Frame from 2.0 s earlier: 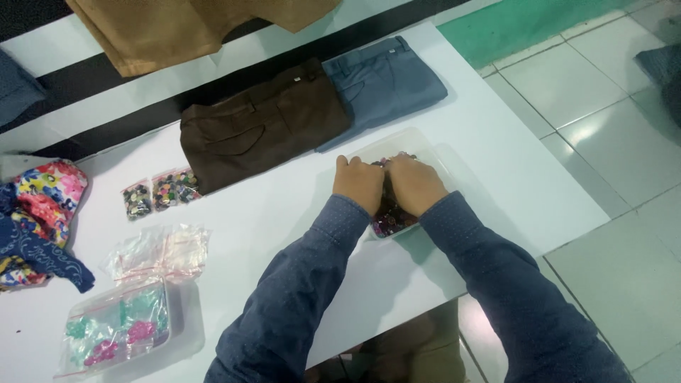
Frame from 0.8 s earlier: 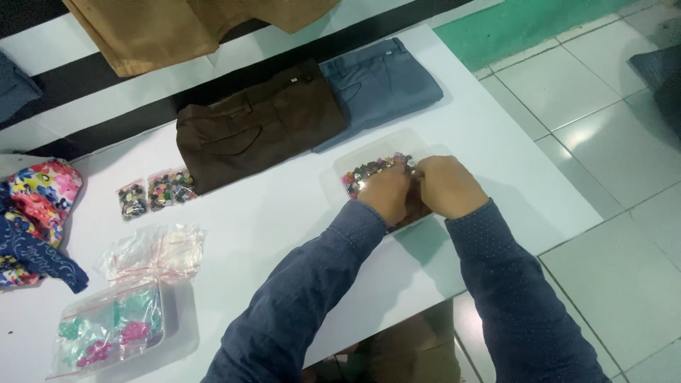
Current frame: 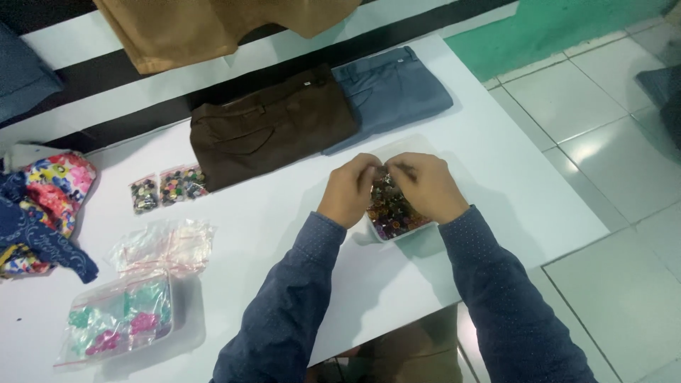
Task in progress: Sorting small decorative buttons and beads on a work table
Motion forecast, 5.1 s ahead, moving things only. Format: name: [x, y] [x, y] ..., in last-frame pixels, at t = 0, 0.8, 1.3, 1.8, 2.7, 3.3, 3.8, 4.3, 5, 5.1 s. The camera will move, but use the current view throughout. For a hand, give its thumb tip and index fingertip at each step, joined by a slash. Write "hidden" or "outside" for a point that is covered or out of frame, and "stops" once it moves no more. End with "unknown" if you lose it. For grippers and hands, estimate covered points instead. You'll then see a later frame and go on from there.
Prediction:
left hand: [370, 170]/[380, 163] [254, 216]/[259, 207] [253, 218]/[258, 208] [257, 217]/[259, 210] [356, 189]/[360, 183] [385, 182]/[390, 180] [386, 169]/[385, 167] [381, 198]/[379, 194] [376, 189]/[377, 181] [377, 207]/[376, 197]
right hand: [392, 168]/[386, 163] [270, 207]/[267, 203] [261, 209]/[262, 208] [261, 211]/[263, 207] [400, 185]/[391, 175] [419, 180]/[405, 172] [416, 183]/[404, 166] [413, 198]/[413, 199] [409, 182]/[399, 178] [410, 210]/[409, 209]

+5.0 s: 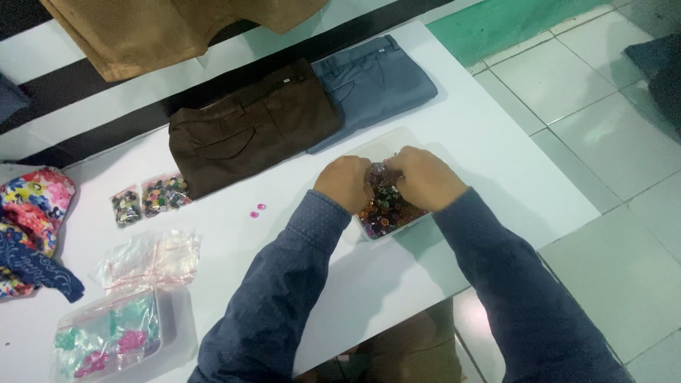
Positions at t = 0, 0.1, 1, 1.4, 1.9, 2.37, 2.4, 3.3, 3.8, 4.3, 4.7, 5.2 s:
translucent pink button: hidden hidden hidden hidden hidden [320, 181] [312, 185] [251, 217] [249, 217] [252, 215] [256, 210] [256, 210]
translucent pink button: hidden hidden hidden hidden hidden [323, 181] [315, 184] [252, 221] [255, 222] [254, 219] [262, 217] [262, 217]
left hand: [365, 184]/[366, 176] [367, 202]/[365, 192] [378, 215]/[376, 206] [373, 190]/[369, 181] [379, 181]/[383, 171] [316, 185]/[317, 176] [308, 187]/[310, 178] [250, 226]/[250, 222] [241, 225]/[242, 220] [248, 224]/[248, 218] [248, 228]/[245, 219] [343, 199]/[344, 190]
right hand: [398, 175]/[388, 171] [402, 203]/[401, 202] [401, 193]/[395, 171] [398, 178]/[384, 171] [391, 176]/[382, 167] [319, 183]/[312, 175] [311, 187]/[304, 179] [253, 224]/[247, 217] [257, 211]/[253, 206] [253, 216]/[250, 212] [263, 224]/[256, 213] [386, 196]/[383, 189]

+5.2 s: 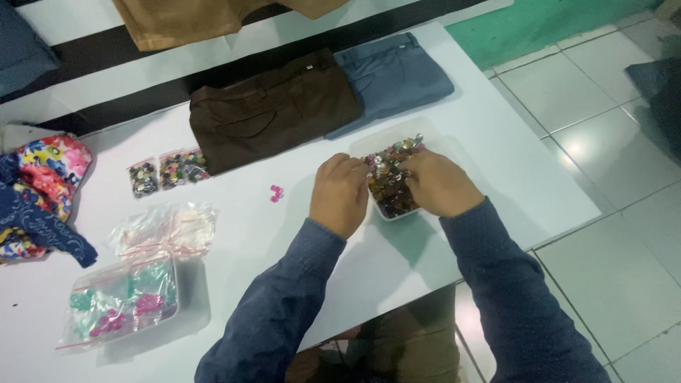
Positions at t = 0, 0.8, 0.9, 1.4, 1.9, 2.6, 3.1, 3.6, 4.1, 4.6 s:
left hand: [365, 179]/[367, 170] [401, 187]/[392, 185] [398, 180]/[392, 181] [397, 166]/[397, 162] [405, 168]/[406, 163] [405, 155]/[409, 145] [368, 159]/[378, 151] [406, 152]/[411, 146] [374, 164]/[380, 158] [371, 155]/[374, 149]
right hand: [406, 179]/[402, 173] [439, 157]/[426, 156] [429, 159]/[423, 158] [431, 154]/[420, 150] [443, 163]/[432, 161] [419, 152]/[409, 146] [394, 172]/[393, 172] [423, 150]/[406, 129] [396, 166]/[394, 163] [370, 183]/[373, 176]

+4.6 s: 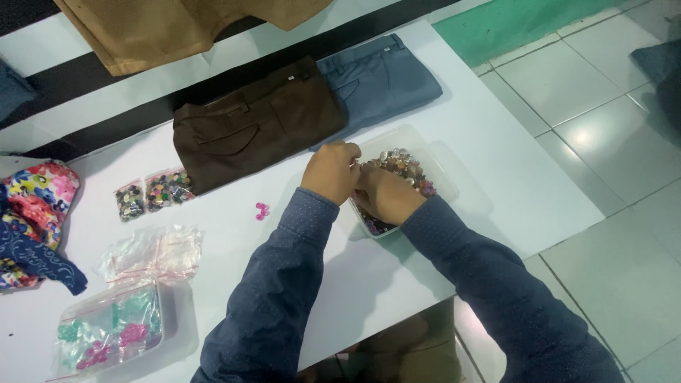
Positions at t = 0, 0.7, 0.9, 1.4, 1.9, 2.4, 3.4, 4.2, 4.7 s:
pair of pink buttons: hidden [389, 158] [387, 152] [314, 181] [251, 225] stops
left hand: [352, 167]/[355, 161] [376, 169]/[383, 160] [381, 160]/[386, 151] [316, 187]/[310, 175] [252, 234]/[246, 226] [254, 234]/[253, 229] [249, 229]/[250, 225] [245, 221]/[246, 212] [248, 229]/[247, 227]
right hand: [351, 197]/[355, 189] [395, 167]/[389, 165] [393, 154]/[381, 147] [321, 179]/[313, 174] [255, 223]/[250, 220] [258, 222]/[260, 221] [259, 220]/[260, 220] [262, 218]/[258, 215] [258, 228]/[255, 223]

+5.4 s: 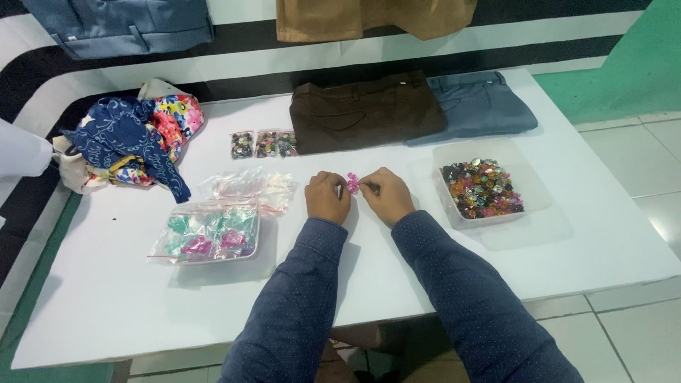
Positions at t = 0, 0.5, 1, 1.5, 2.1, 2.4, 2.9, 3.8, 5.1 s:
left hand: [344, 189]/[344, 186] [344, 187]/[343, 184] [352, 185]/[347, 171] [412, 181]/[423, 167] [470, 183]/[473, 172] [474, 167]/[478, 159] [467, 163]/[478, 162] [468, 167]/[480, 164] [479, 168]/[489, 159]
right hand: [362, 185]/[358, 183] [364, 186]/[361, 183] [365, 192]/[362, 183] [425, 178]/[416, 169] [502, 181]/[488, 173] [511, 168]/[503, 153] [491, 190]/[492, 186] [500, 174]/[498, 171] [510, 166]/[499, 163]

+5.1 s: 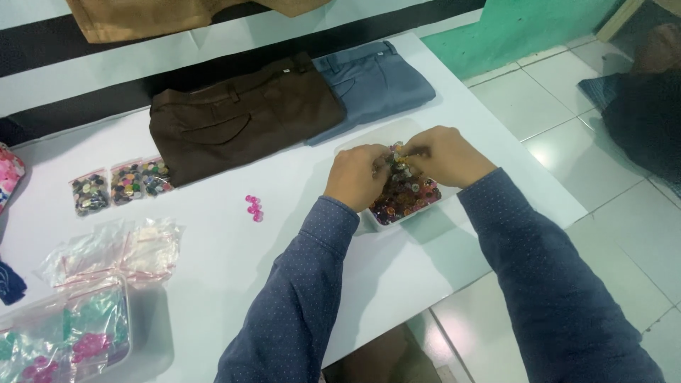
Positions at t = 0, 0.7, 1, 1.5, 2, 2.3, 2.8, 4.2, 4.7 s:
pair of pink buttons: hidden hidden hidden hidden [398, 156] [399, 153] [323, 183] [255, 228] [259, 228]
left hand: [382, 167]/[390, 153] [398, 166]/[399, 156] [395, 163]/[399, 154] [386, 166]/[392, 161] [389, 166]/[395, 157] [395, 161]/[401, 152] [320, 189]/[321, 180] [243, 233]/[243, 221] [245, 232]/[244, 218]
right hand: [412, 158]/[401, 156] [405, 151]/[393, 139] [420, 162]/[409, 154] [417, 181]/[408, 172] [412, 166]/[399, 159] [405, 161]/[399, 152] [326, 185]/[319, 174] [262, 212]/[248, 205] [263, 215]/[252, 210]

